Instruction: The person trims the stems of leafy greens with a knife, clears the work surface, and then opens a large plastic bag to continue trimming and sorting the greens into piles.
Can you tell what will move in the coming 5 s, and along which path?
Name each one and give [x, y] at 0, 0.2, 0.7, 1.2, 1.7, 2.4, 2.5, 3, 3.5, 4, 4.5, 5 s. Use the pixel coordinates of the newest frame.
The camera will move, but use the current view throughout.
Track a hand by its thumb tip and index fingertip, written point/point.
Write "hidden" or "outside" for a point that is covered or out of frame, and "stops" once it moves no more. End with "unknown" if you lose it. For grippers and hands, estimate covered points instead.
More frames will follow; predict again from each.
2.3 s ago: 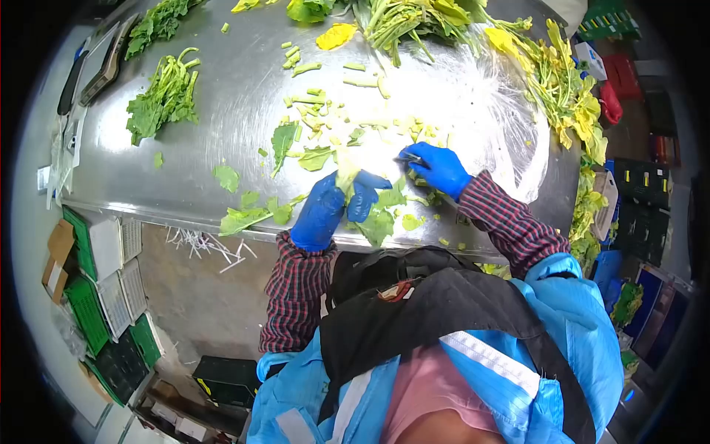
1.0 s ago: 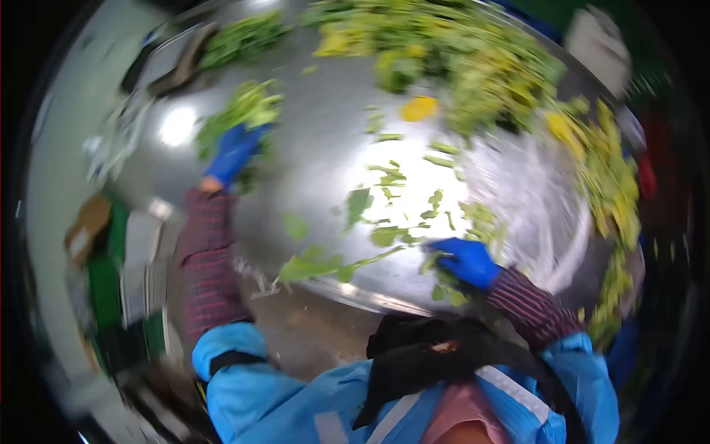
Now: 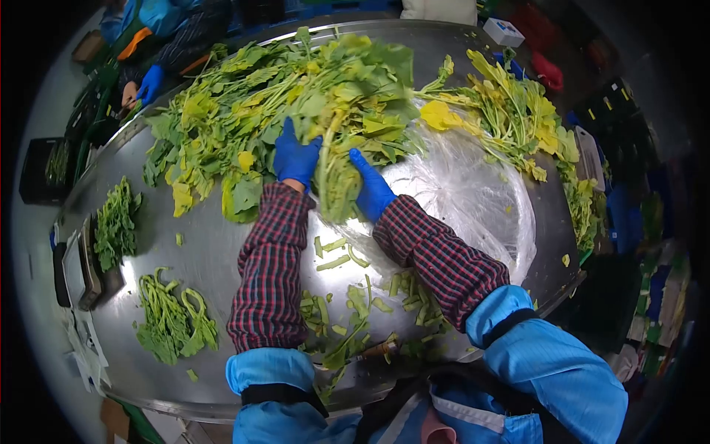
bunch of green and yellow leaves: [355, 111] [405, 120] [519, 211] [522, 198] [523, 193] [520, 171] stops
long leafy stalk with yellow leaves: hidden hidden hidden [496, 274] [497, 261] [561, 213] [541, 197] [528, 230] [547, 228] [536, 230] [528, 252] [543, 245]
left hand: [321, 139]/[285, 119] [384, 162]/[371, 130] [531, 313]/[558, 278] [495, 216]/[469, 190] [475, 241]/[476, 212] [517, 240]/[547, 216] [518, 259]/[538, 238] [522, 271]/[519, 252] [513, 272]/[510, 255] [535, 261]/[528, 249] [530, 277]/[529, 270] [522, 268]/[527, 269]
right hand: [353, 153]/[340, 154] [402, 162]/[375, 164] [552, 224]/[543, 221] [521, 252]/[523, 229] [563, 218]/[572, 192] [543, 239]/[530, 237] [538, 246]/[530, 235] [523, 268]/[518, 263] [540, 237]/[535, 230] [529, 264]/[526, 258] [530, 227]/[525, 220] [537, 264]/[532, 251]

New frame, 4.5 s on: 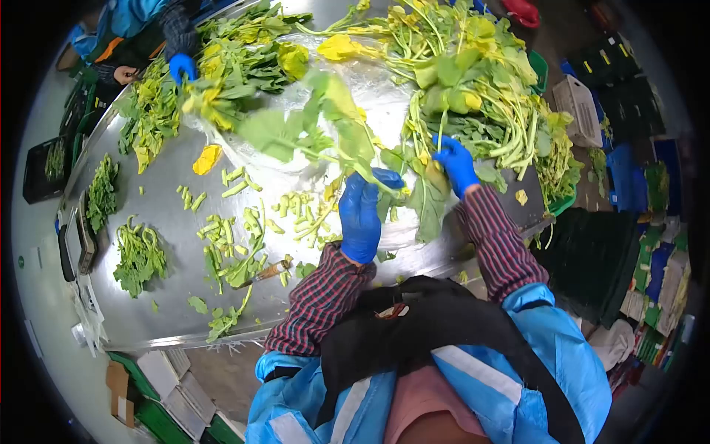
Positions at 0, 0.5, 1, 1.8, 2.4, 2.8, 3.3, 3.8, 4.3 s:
curved knife with wooden handle: [264, 273] [264, 273] [264, 273] [264, 273] [264, 273] [264, 273] [250, 278] [235, 273] [218, 265]
long leafy stalk with yellow leaves: [338, 144] [372, 138] [395, 134] [397, 188] [411, 209] [270, 291] [209, 318] [201, 296] [186, 323]
left hand: [371, 182]/[381, 176] [373, 175]/[386, 177] [393, 180]/[389, 176] [378, 154]/[383, 158] [363, 210]/[364, 196] [261, 303]/[277, 301] [216, 325]/[228, 312] [208, 301]/[221, 293] [168, 310]/[170, 305]
right hand: [436, 143]/[434, 137] [384, 166]/[381, 153] [423, 154]/[422, 132] [402, 211]/[398, 204] [416, 213]/[414, 198] [292, 253]/[282, 242] [264, 279]/[251, 271] [236, 288]/[238, 273] [214, 294]/[225, 290]

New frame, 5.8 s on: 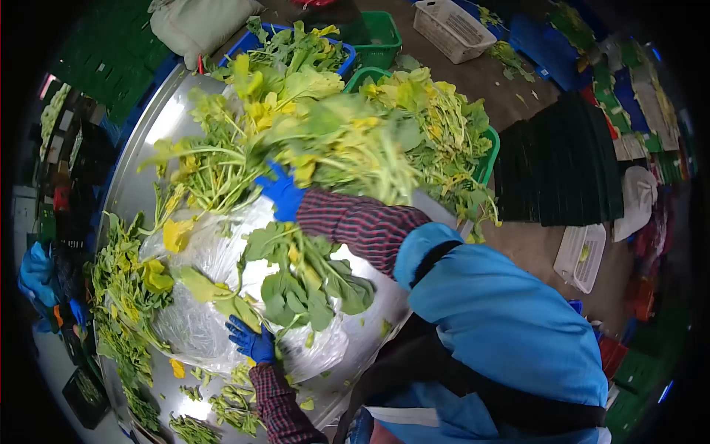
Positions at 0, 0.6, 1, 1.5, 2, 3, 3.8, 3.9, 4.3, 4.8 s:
empty clear plastic bag: [227, 305] [227, 305] [246, 293] [270, 280] [326, 263] [324, 279] stops
bunch of green and yellow leaves: [344, 150] [412, 128] [429, 119] [429, 119] [429, 119] [429, 119] [429, 119] [429, 119] [429, 119] hidden
long leafy green stalk: hidden hidden hidden [179, 354] [223, 303] [243, 346] [238, 366] [274, 359] [294, 402] outside
left hand: [264, 322]/[232, 317] [254, 319]/[229, 316] [241, 299]/[239, 302] [291, 337]/[278, 317] [246, 291]/[237, 289] [263, 357]/[260, 358] [255, 356]/[264, 353] [283, 357]/[298, 356] [282, 390]/[270, 374] outside/[279, 443]
right hand: [277, 215]/[260, 192] [394, 160]/[389, 147] [316, 260]/[300, 250] [392, 209]/[382, 200] [440, 177]/[431, 146] [278, 315]/[273, 303] [318, 310]/[312, 305] [316, 328]/[308, 317] [304, 373]/[301, 364] [280, 418]/[269, 417]

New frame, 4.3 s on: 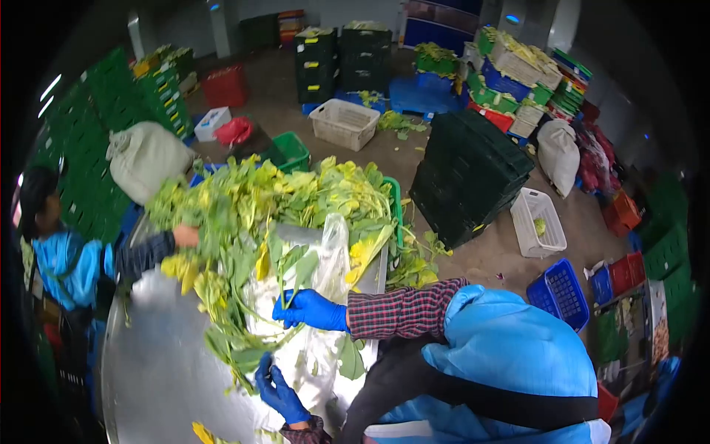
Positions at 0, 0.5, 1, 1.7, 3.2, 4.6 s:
long leafy green stalk: [277, 344] outside outside outside outside outside
left hand: [276, 367]/[265, 358] outside outside outside outside outside
right hand: [278, 315]/[277, 316] [296, 435]/[286, 438] outside outside outside outside

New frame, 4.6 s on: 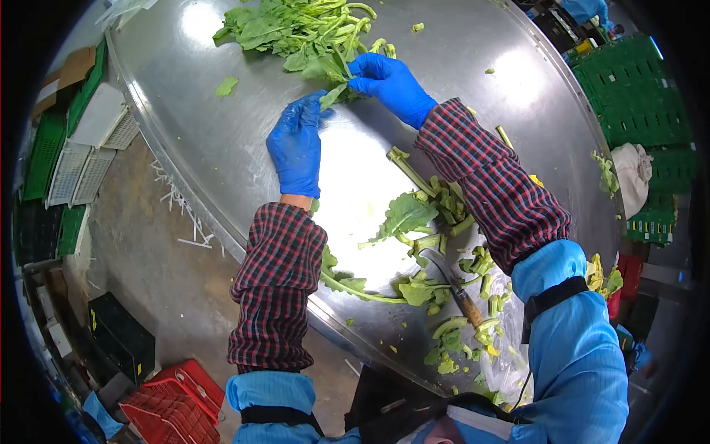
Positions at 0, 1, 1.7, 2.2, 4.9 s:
curved knife with wooden handle: [457, 291] [457, 291] [501, 311] [548, 363] hidden
empty clear plastic bag: [505, 344] [505, 344] [505, 344] [505, 344] [588, 248]
left hand: [320, 103]/[319, 97] [335, 127]/[330, 110] [413, 187]/[413, 157] [521, 334]/[539, 312] [595, 393]/[615, 369]
right hand: [352, 83]/[348, 75] [451, 126]/[443, 90] [502, 343]/[504, 331] [543, 372]/[552, 371] [601, 381]/[604, 359]

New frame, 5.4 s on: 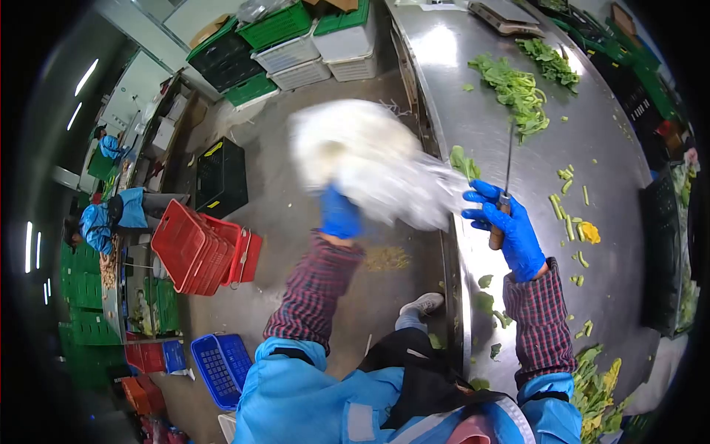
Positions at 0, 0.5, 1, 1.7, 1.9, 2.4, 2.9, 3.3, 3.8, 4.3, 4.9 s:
curved knife with wooden handle: [506, 194] [511, 322] [473, 388] outside outside hidden hidden hidden [563, 419] [567, 380] [601, 367]
large plastic bag full of greens: hidden [641, 294] [641, 294] [641, 294] [641, 294] [641, 294] [641, 294] [641, 294] [641, 294] [641, 294] [663, 280]
pile of loose leaves and stems: [593, 394] [593, 394] [593, 394] outside outside outside outside hidden hidden hidden hidden
left hand: [347, 176]/[353, 158] [411, 294]/[415, 289] [520, 309]/[521, 292] outside outside outside outside [538, 441]/[541, 442] [566, 359]/[570, 362] [660, 260]/[671, 252] [660, 261]/[666, 266]
right hand: [490, 206]/[479, 191] [491, 318]/[489, 311] [474, 389]/[473, 372] outside outside outside outside outside [542, 411]/[545, 407] [557, 381]/[569, 379] [663, 279]/[670, 268]

